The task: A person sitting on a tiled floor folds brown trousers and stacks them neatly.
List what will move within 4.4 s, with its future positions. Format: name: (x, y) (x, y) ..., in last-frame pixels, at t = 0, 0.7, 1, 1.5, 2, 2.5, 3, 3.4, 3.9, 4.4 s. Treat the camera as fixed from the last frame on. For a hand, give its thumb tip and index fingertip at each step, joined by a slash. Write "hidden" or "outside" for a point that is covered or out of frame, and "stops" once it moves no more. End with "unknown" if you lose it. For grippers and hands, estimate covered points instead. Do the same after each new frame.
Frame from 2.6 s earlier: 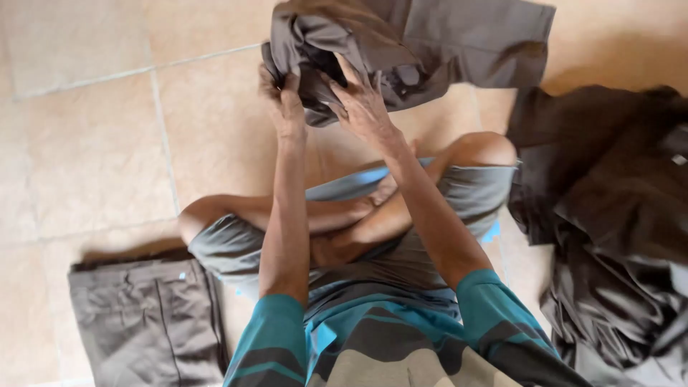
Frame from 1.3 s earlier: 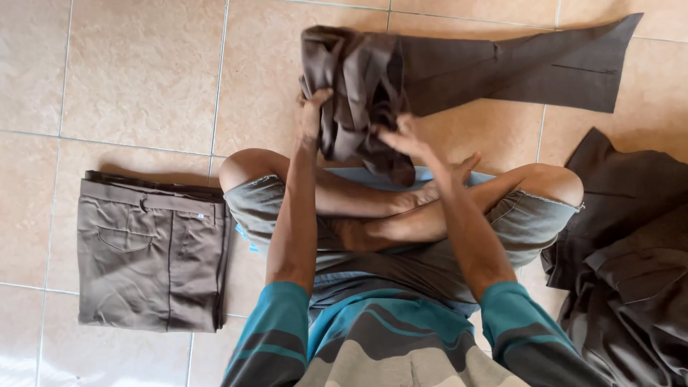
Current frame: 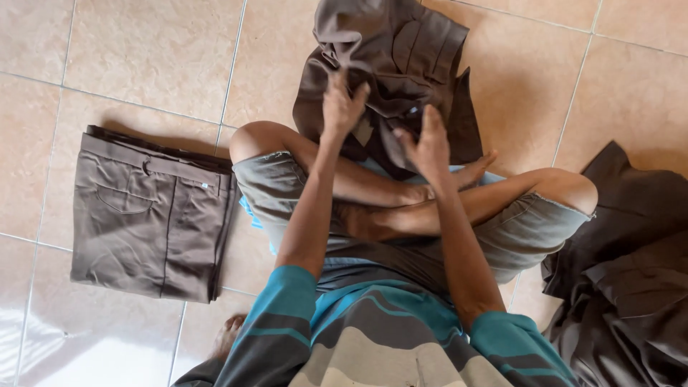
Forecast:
brown trousers: (385, 75) (378, 77) (388, 70) (401, 87) (377, 65) (383, 80) (383, 83) (391, 84) (380, 81) (400, 99)
left hand: (367, 88)/(344, 64) (380, 117)/(387, 95) (386, 97)/(392, 79) (399, 63)/(398, 65) (432, 122)/(430, 64) (422, 131)/(421, 125) (366, 84)/(362, 97) (312, 38)/(325, 45) (442, 92)/(448, 68) (421, 77)/(425, 54)
right hand: (398, 132)/(430, 107) (424, 102)/(435, 98) (434, 110)/(449, 71) (416, 132)/(423, 114) (445, 124)/(439, 114) (432, 122)/(446, 105) (432, 105)/(436, 105) (408, 175)/(412, 158) (491, 103)/(469, 118) (449, 137)/(456, 123)

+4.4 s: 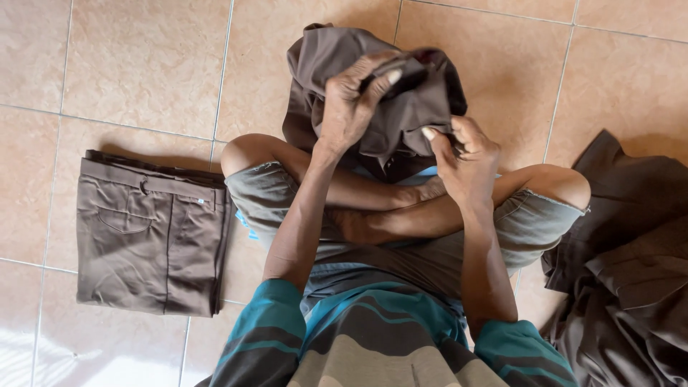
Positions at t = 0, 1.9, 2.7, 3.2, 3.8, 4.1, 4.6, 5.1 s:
brown trousers: (382, 102) (381, 78) (378, 68) (396, 73) (387, 71) (384, 81) (386, 72) (393, 79)
left hand: (399, 79)/(401, 56) (265, 0)/outside (204, 51)/(197, 53) (217, 73)/(216, 78) (211, 78)/(210, 80) (211, 81)/(213, 83) (204, 84)/(206, 87) (205, 82)/(207, 87)
right hand: (433, 136)/(439, 122) (381, 146)/(374, 123) (450, 139)/(452, 134) (435, 116)/(428, 102) (410, 96)/(407, 93) (407, 130)/(400, 117) (437, 105)/(438, 98) (482, 120)/(487, 119)

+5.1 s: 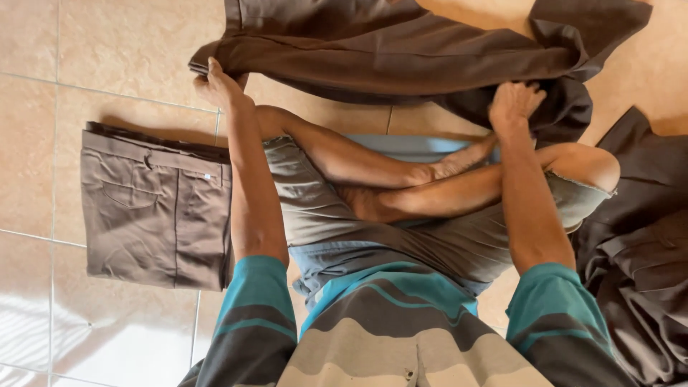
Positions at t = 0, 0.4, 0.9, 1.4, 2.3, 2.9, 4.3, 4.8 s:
brown trousers: (409, 56) (407, 57) (405, 62) (396, 60) (407, 60) (393, 34) (365, 67) (367, 64)
left hand: (207, 60)/(209, 65) (207, 59)/(211, 63) (209, 57)/(213, 62) (205, 55)/(209, 60) (211, 61)/(209, 65) (399, 68)/(404, 59) (269, 73)/(272, 62) (265, 70)/(269, 60)
right hand: (502, 100)/(507, 99) (470, 87)/(466, 62) (482, 103)/(486, 100) (405, 106)/(410, 90) (436, 83)/(432, 83) (426, 62)/(421, 56) (439, 85)/(448, 68) (467, 60)/(469, 38)

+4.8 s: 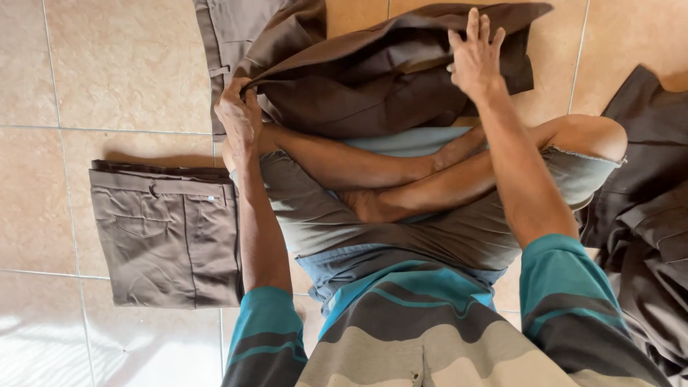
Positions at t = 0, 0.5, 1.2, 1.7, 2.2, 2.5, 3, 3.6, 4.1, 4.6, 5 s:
brown trousers: (349, 70) (346, 81) (349, 75) (349, 73) (350, 71) (349, 72) (349, 70) (345, 68) (347, 68) (348, 68) (327, 23)
left hand: (249, 92)/(251, 82) (247, 85)/(252, 77) (251, 87)/(249, 81) (245, 89)/(247, 86) (249, 91)/(248, 88) (249, 93)/(248, 89) (247, 92)/(247, 89) (251, 93)/(250, 89) (256, 96)/(253, 92) (249, 82)/(246, 82) (196, 23)/(196, 26)
right hand: (452, 51)/(451, 28) (442, 113)/(445, 113) (440, 92)/(451, 78) (457, 94)/(450, 88) (473, 96)/(467, 83) (440, 84)/(463, 104) (450, 99)/(453, 76) (471, 81)/(473, 54) (470, 66)/(468, 50) (518, 31)/(522, 24) (532, 24)/outside

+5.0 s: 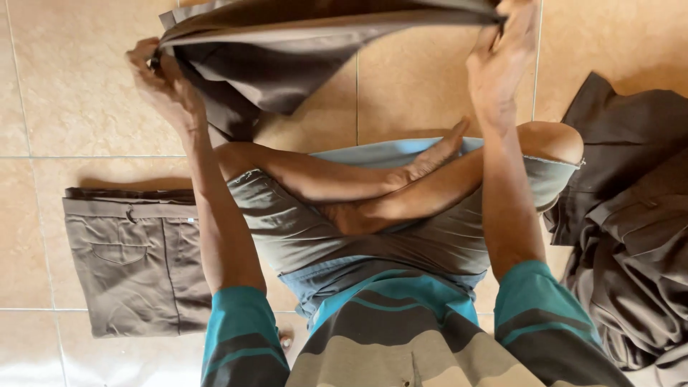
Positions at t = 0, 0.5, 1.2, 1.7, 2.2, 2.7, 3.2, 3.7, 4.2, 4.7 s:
brown trousers: (296, 45) (311, 65) (298, 66) (298, 67) (297, 69) (295, 71) (285, 77) (303, 73) (302, 70) (304, 65)
left hand: (166, 50)/(165, 52) (289, 113)/(279, 95) (271, 117)/(273, 105) (285, 118)/(286, 113) (313, 97)/(309, 99) (279, 112)/(274, 110) (368, 53)/(367, 24) (302, 124)/(295, 100) (295, 122)/(283, 105) (290, 121)/(281, 94)
right hand: (493, 38)/(499, 2) (398, 117)/(397, 97) (434, 76)/(442, 81) (437, 64)/(444, 54) (338, 117)/(329, 114) (417, 88)/(446, 83) (454, 65)/(431, 57) (449, 56)/(458, 48) (445, 70)/(455, 66) (453, 74)/(468, 70)

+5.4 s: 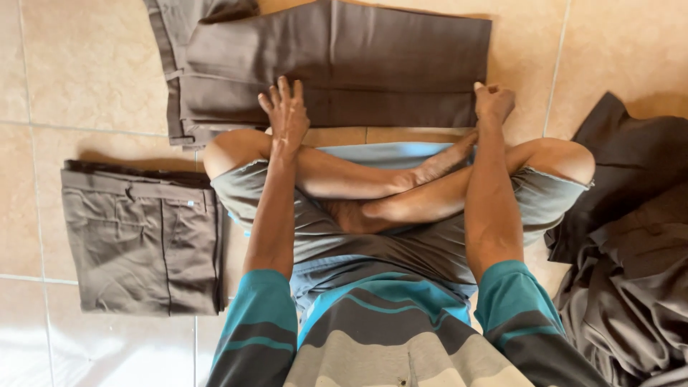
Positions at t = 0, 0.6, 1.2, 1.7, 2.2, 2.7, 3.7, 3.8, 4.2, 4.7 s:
brown trousers: (323, 67) (299, 67) (322, 69) (326, 69) (311, 71) (304, 71) (323, 64) (320, 68) (338, 70) (337, 75)
left hand: (300, 115)/(293, 83) (330, 93)/(326, 88) (328, 102)/(324, 91) (325, 111)/(321, 100) (395, 96)/(375, 93) (346, 88)/(340, 85) (345, 83)/(340, 84) (325, 90)/(318, 90) (350, 94)/(343, 93) (343, 100)/(335, 92)
right hand: (478, 85)/(482, 94) (408, 65)/(413, 58) (466, 84)/(489, 77) (430, 96)/(444, 85) (413, 90)/(420, 79) (465, 84)/(467, 78) (483, 70)/(488, 82) (468, 70)/(479, 77) (490, 64)/(500, 67) (490, 63)/(497, 65)

